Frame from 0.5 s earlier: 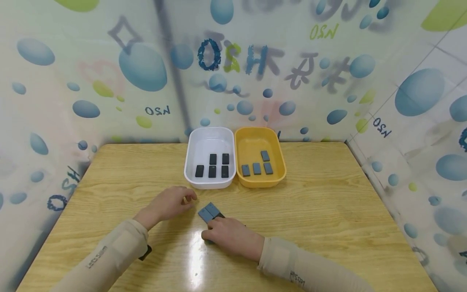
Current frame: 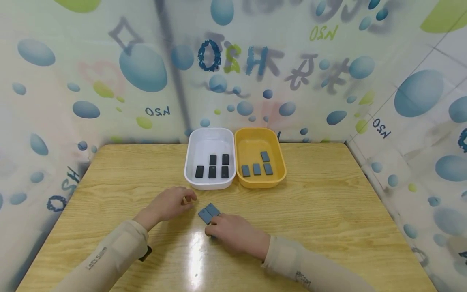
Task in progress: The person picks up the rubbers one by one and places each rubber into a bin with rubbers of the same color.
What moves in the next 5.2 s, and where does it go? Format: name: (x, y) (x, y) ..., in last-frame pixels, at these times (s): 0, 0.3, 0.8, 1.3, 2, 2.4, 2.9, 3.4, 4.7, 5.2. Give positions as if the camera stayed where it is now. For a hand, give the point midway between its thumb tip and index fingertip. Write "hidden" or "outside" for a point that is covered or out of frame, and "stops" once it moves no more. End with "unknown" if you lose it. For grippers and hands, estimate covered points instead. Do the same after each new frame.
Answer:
blue rubber: (213, 237) (219, 232) (231, 221) (243, 210) (256, 193) (262, 179) (261, 167) (258, 160) (251, 156) (250, 158)
left hand: (190, 204) (190, 204) (191, 204) (191, 204) (190, 204) (186, 201) (180, 198) (181, 198) (181, 203) (181, 203)
right hand: (209, 237) (214, 232) (227, 222) (237, 211) (248, 196) (255, 184) (253, 171) (254, 162) (247, 155) (247, 156)

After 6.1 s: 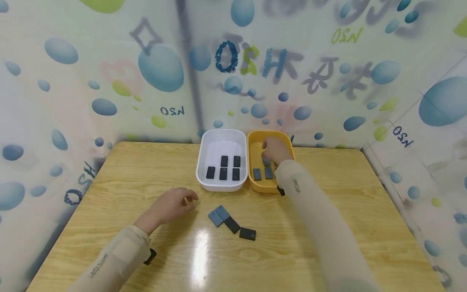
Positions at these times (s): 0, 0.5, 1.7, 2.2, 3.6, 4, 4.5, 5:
left hand: (192, 204) (195, 204) (204, 206) (207, 206) (255, 239) stops
right hand: (260, 151) (265, 154) (259, 197) (256, 210) (270, 212) stops

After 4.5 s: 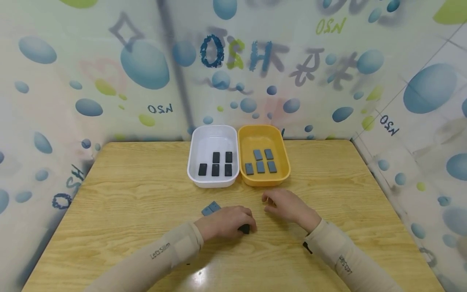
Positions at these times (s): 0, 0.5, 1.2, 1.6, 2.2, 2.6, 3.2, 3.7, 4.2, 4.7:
black rubber: (244, 229) (245, 229) (244, 228) (245, 226) (241, 219) (236, 209) (228, 194) (218, 174) (211, 158) (206, 148)
left hand: (245, 232) (246, 234) (246, 233) (246, 232) (241, 223) (235, 214) (229, 197) (220, 178) (211, 161) (206, 150)

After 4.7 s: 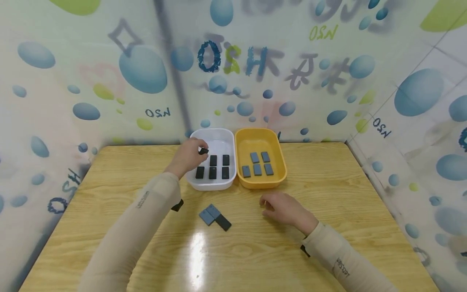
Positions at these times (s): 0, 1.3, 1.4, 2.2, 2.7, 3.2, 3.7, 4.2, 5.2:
black rubber: (204, 151) hidden hidden hidden (203, 161) stops
left hand: (203, 152) (203, 156) (203, 156) (202, 156) (200, 153) (201, 151) (198, 160) (186, 177) (176, 196)
right hand: (258, 210) (262, 209) (262, 209) (262, 210) (261, 211) (258, 212) (252, 212) (242, 213) (212, 219)

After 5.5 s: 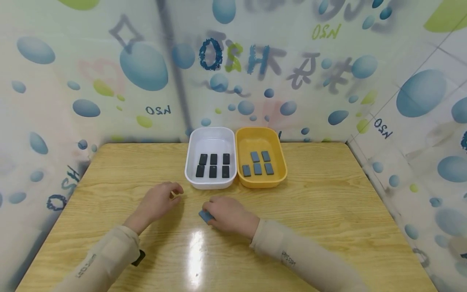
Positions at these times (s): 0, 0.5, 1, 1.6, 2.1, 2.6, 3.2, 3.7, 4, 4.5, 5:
blue rubber: (206, 216) hidden hidden (198, 221) (199, 222) (204, 217) (220, 206) (234, 196) (241, 189) (253, 170) (251, 157)
left hand: (177, 196) (178, 196) (178, 196) (178, 196) (179, 198) (182, 198) (184, 200) (187, 200) (189, 202) (191, 204) (195, 203)
right hand: (203, 217) (198, 218) (194, 218) (197, 220) (196, 222) (198, 218) (212, 209) (225, 199) (231, 192) (245, 173) (243, 158)

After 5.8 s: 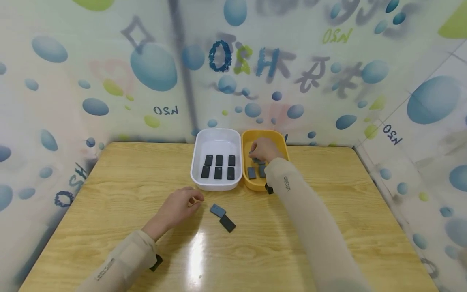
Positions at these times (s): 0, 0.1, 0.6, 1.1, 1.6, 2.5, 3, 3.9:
right hand: (247, 155) (246, 155) (246, 158) (245, 160) (244, 160) (246, 155) (244, 165) (230, 197)

